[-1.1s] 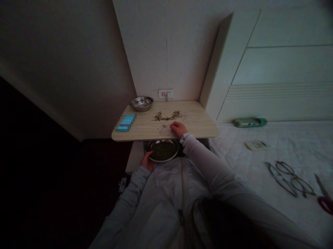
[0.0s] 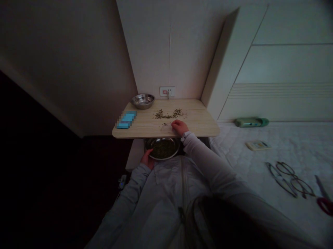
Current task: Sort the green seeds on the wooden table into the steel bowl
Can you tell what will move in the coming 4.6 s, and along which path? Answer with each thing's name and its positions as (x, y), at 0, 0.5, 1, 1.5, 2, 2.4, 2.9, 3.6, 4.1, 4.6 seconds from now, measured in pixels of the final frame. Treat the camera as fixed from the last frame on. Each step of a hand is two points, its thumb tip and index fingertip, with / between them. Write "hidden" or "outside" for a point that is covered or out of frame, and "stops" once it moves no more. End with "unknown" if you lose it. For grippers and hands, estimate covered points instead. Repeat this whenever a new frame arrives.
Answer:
clear plastic scraper: (166, 128) (167, 128) (167, 128) (166, 128) (166, 128) (167, 128) (171, 121) (164, 123) (161, 128) (173, 121)
right hand: (172, 125)/(171, 126) (172, 125)/(172, 126) (172, 125)/(171, 126) (172, 125)/(171, 126) (173, 125)/(171, 126) (172, 125)/(171, 126) (178, 119)/(176, 120) (169, 122)/(168, 121) (167, 126)/(165, 125) (178, 119)/(176, 118)

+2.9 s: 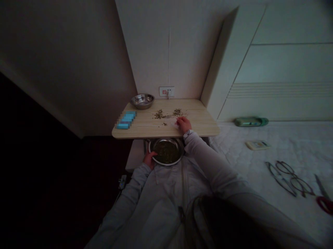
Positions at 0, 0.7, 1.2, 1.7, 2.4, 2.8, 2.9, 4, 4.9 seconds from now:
clear plastic scraper: (171, 121) (163, 123) (161, 128) (172, 121) (169, 124) (167, 124) (166, 125) (163, 132) (162, 129)
right hand: (177, 119)/(176, 120) (169, 122)/(167, 122) (166, 126)/(164, 125) (178, 119)/(176, 118) (176, 122)/(174, 122) (173, 122)/(171, 123) (171, 123)/(170, 123) (168, 128)/(168, 129) (169, 127)/(167, 127)

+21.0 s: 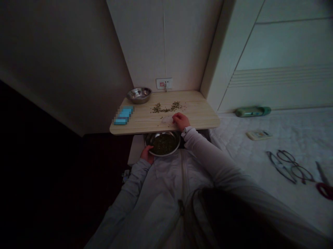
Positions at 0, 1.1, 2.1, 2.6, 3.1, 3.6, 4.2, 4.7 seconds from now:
right hand: (174, 118)/(172, 119) (169, 118)/(169, 119) (174, 114)/(172, 115) (173, 115)/(172, 116) (172, 117)/(171, 118) (170, 118)/(169, 119) (167, 121)/(166, 121) (170, 117)/(168, 117)

